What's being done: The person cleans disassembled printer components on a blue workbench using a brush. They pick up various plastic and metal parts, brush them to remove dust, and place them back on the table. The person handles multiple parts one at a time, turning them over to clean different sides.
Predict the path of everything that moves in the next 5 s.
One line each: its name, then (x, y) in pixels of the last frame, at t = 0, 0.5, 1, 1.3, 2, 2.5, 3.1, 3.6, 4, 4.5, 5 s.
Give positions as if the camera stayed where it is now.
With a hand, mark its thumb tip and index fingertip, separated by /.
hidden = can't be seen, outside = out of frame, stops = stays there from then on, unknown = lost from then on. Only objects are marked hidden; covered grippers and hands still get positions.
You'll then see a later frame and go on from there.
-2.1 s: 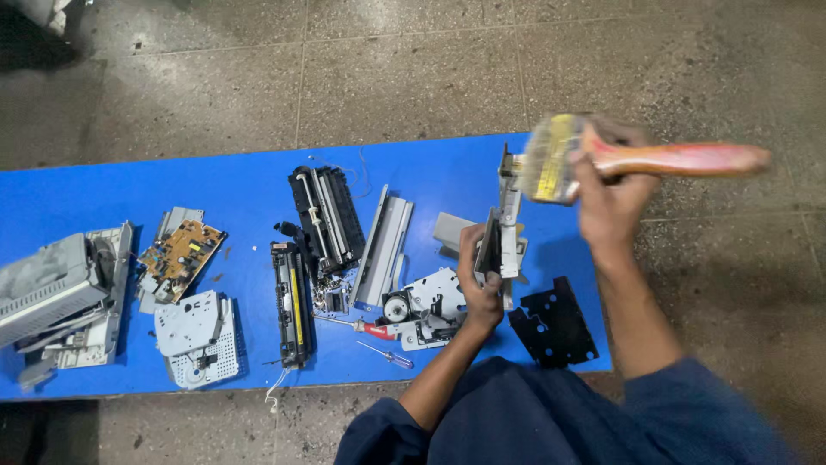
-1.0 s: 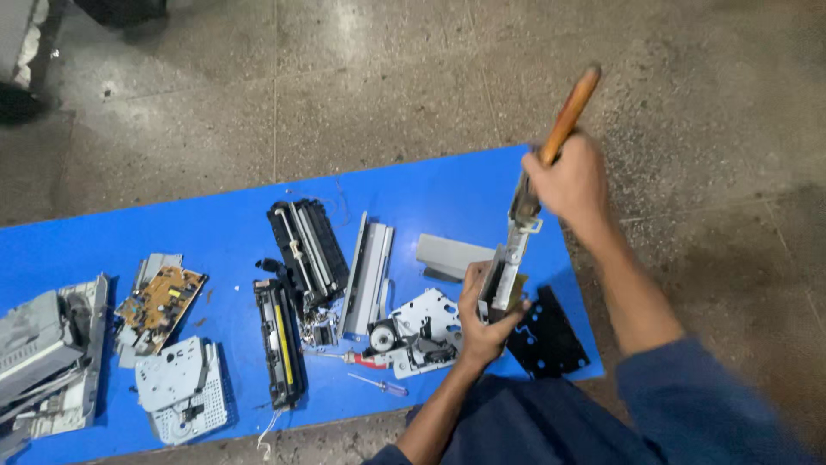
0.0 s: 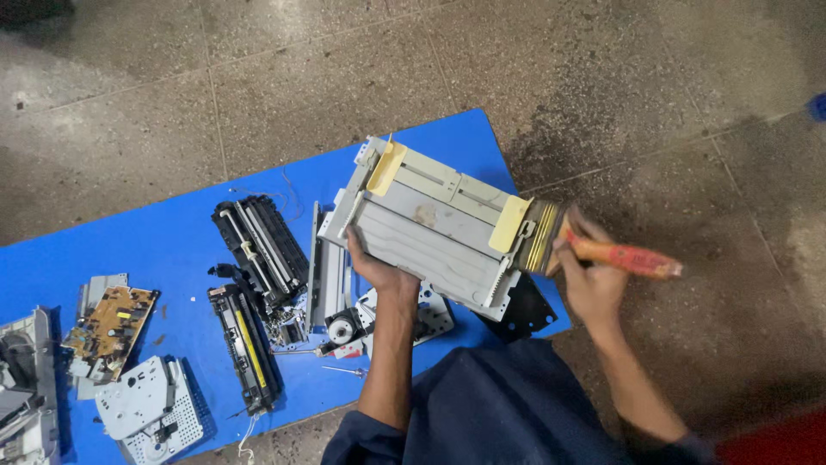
orange-handled paintbrush: (591, 249) (542, 299) (511, 309) (541, 283) (538, 224) (521, 266) (557, 286) (465, 217) (422, 247) (461, 255) (515, 275)
gray paper tray with yellow guides: (432, 229) (415, 223) (434, 229) (437, 239) (461, 246) (446, 215) (445, 195) (379, 187) (425, 195) (453, 196) (449, 202)
left hand: (349, 229)/(373, 197) (346, 229)/(363, 199) (375, 228)/(393, 203) (371, 230)/(391, 207) (407, 243)/(432, 218) (402, 219)/(412, 202) (357, 227)/(380, 188) (312, 242)/(330, 179) (338, 242)/(366, 191) (380, 234)/(414, 197) (386, 211)/(410, 183)
right hand: (557, 249)/(574, 223) (523, 286)/(527, 258) (532, 296)/(524, 285) (536, 255)/(542, 254) (537, 229)/(514, 176) (500, 260)/(491, 243) (528, 280)/(531, 265) (439, 241)/(437, 202) (413, 264)/(402, 242) (440, 258)/(433, 247) (489, 266)/(487, 258)

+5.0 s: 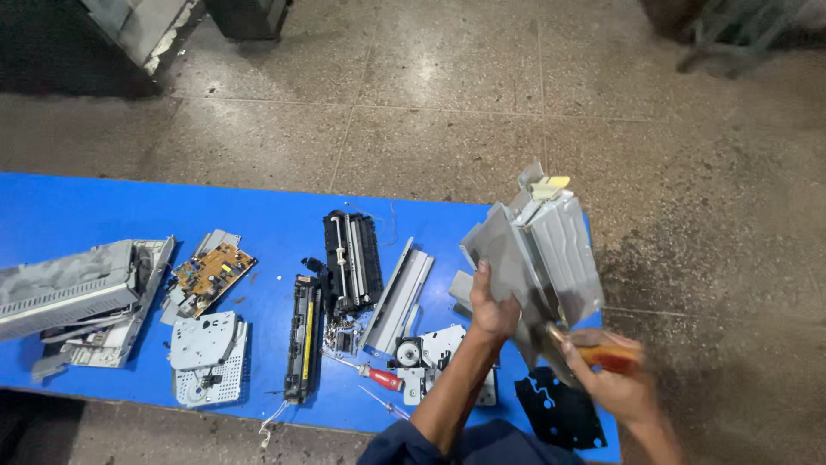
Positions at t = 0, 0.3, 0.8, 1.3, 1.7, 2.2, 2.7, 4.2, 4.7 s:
orange-handled paintbrush: (587, 351) (622, 315) (637, 345) (575, 363) (637, 371) (585, 325) (621, 336) hidden hidden
gray paper tray with yellow guides: (537, 265) (557, 252) (497, 239) (472, 225) (479, 256) (490, 245) (483, 241) (516, 276) (528, 287)
left hand: (478, 254)/(505, 238) (535, 284)/(536, 261) (454, 267)/(462, 227) (409, 256)/(420, 222) (459, 249)/(450, 229) (464, 257)/(460, 228) (449, 250)/(455, 226) (451, 261)/(471, 237) (467, 272)/(486, 247)
right hand: (562, 334)/(562, 325) (600, 302)/(612, 291) (603, 322)/(610, 309) (565, 361)/(559, 339) (600, 352)/(602, 330) (555, 315)/(557, 288) (592, 334)/(589, 313) (576, 369)/(573, 354) (583, 315)/(604, 286)

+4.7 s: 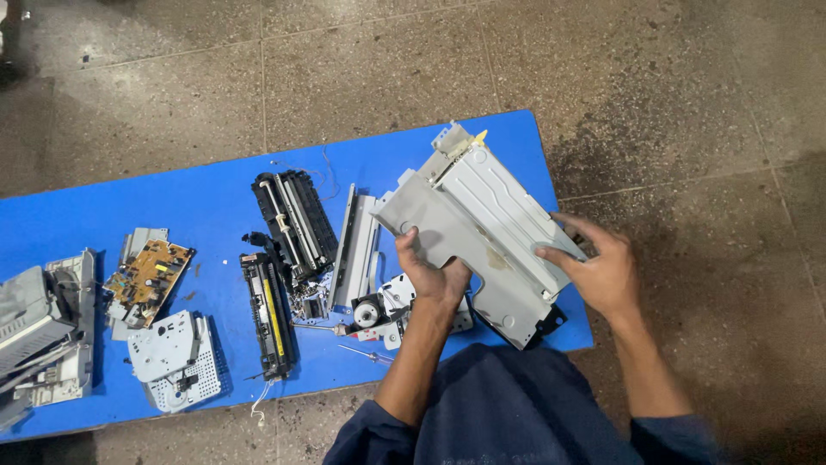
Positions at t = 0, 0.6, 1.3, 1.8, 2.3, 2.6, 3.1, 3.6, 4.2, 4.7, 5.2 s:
gray paper tray with yellow guides: (480, 232) (478, 232) (517, 257) (490, 271) (521, 274) (545, 273) (551, 268) (565, 278) (563, 270) (551, 267) (553, 261)
gray plastic cover with dark flap: hidden hidden (395, 258) (395, 258) (395, 258) (395, 258) (395, 258) (395, 258) (508, 186) (513, 178) (612, 171)
left hand: (413, 231)/(430, 197) (403, 236)/(444, 207) (466, 237)/(473, 229) (487, 257)/(452, 235) (498, 269)/(493, 255) (509, 270)/(507, 258) (572, 304)/(559, 262) (465, 247)/(421, 259) (454, 236)/(416, 246) (435, 227)/(428, 222) (485, 261)/(471, 236)
right hand: (541, 251)/(559, 216) (491, 328)/(493, 293) (559, 266)/(560, 246) (513, 291)/(519, 266) (550, 288)/(550, 271) (580, 285)/(577, 273) (579, 284)/(578, 275) (587, 298)/(590, 282) (585, 292)/(588, 277) (571, 290)/(575, 269) (580, 285)/(584, 263)

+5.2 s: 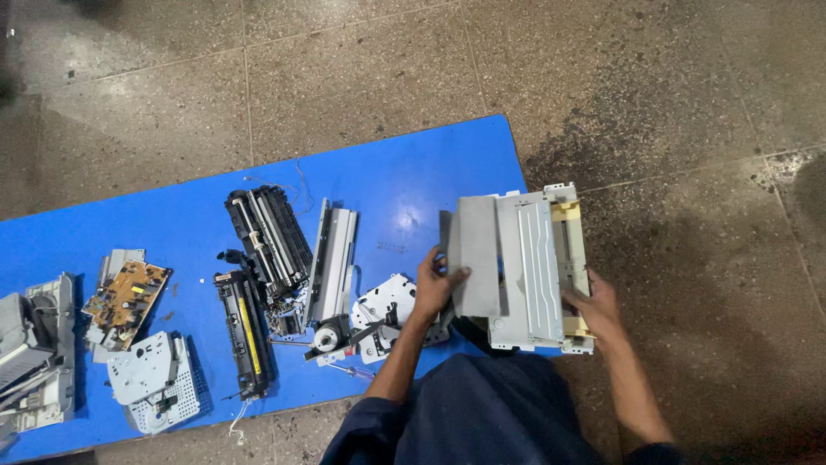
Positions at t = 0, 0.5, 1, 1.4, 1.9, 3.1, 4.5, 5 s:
gray paper tray with yellow guides: (536, 269) (528, 271) (525, 275) (520, 273) (512, 278) (511, 271) stops
gray plastic cover with dark flap: (472, 257) (464, 267) (418, 254) (477, 243) (524, 262) (382, 280) (324, 277) (351, 271)
left hand: (465, 272)/(451, 246) (466, 273)/(442, 248) (457, 274)/(436, 250) (477, 281)/(464, 263) (463, 287)/(458, 306) (459, 276)/(470, 286) (472, 266)/(460, 271) (481, 270)/(470, 262)
right hand: (563, 293)/(567, 269) (549, 288)/(558, 268) (537, 289)/(549, 268) (536, 287)/(541, 273) (522, 292)/(534, 276) (519, 291)/(534, 270) (543, 284)/(524, 271) (542, 287)/(540, 263)

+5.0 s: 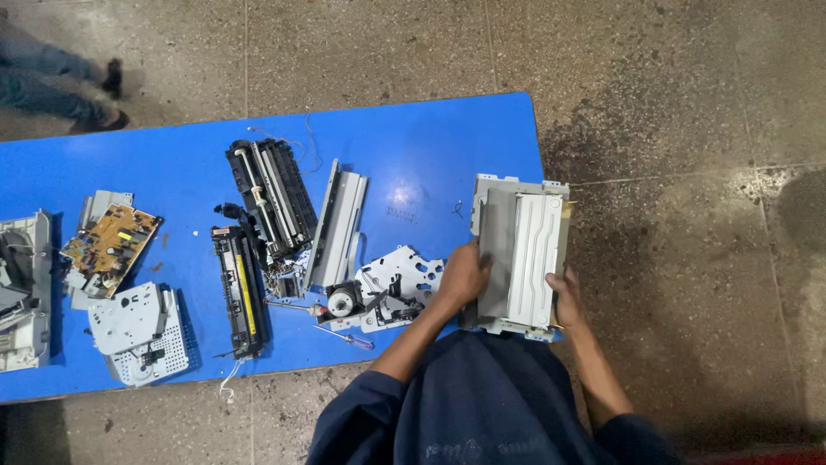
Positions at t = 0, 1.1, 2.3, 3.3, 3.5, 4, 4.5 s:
gray paper tray with yellow guides: (519, 257) (519, 254) (523, 226) (530, 249) (524, 248) (522, 258) (525, 256)
gray plastic cover with dark flap: (493, 256) (490, 250) (509, 274) (466, 248) (468, 251) (471, 228) (445, 228)
left hand: (491, 254)/(480, 245) (492, 251)/(465, 228) (519, 307)/(527, 296) (447, 252)/(436, 237) (441, 256)/(435, 244) (437, 252)/(435, 244) (442, 270)/(429, 252)
right hand: (548, 277)/(546, 253) (554, 274)/(533, 259) (563, 316)/(542, 305) (555, 278)/(539, 254) (554, 277)/(541, 257) (553, 276)/(546, 253) (549, 262)/(554, 250)

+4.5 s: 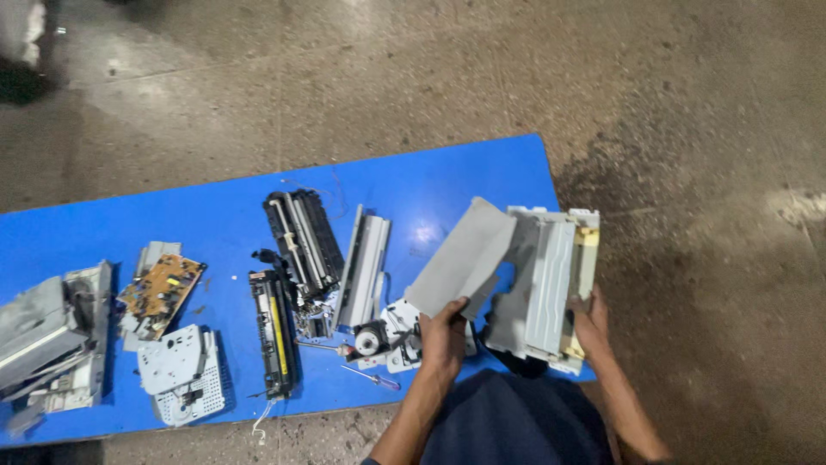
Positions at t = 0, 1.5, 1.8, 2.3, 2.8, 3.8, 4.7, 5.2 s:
gray paper tray with yellow guides: (545, 287) (538, 254) (540, 262) (553, 247) (537, 264) (568, 268) (543, 267) (524, 279)
gray plastic cover with dark flap: (463, 261) (441, 246) (498, 288) (564, 331) (573, 333) (593, 407) (534, 327) (542, 339)
left hand: (461, 301)/(449, 284) (415, 292)/(437, 281) (446, 306)/(450, 291) (507, 337)/(479, 277) (514, 349)/(474, 281) (523, 400)/(529, 361) (498, 342)/(484, 321) (513, 366)/(500, 336)
right hand: (569, 292)/(575, 279) (571, 275)/(576, 252) (558, 288)/(577, 256) (576, 299)/(595, 272) (567, 324)/(581, 299) (586, 312)/(603, 296) (559, 280)/(567, 276) (549, 291)/(560, 274)

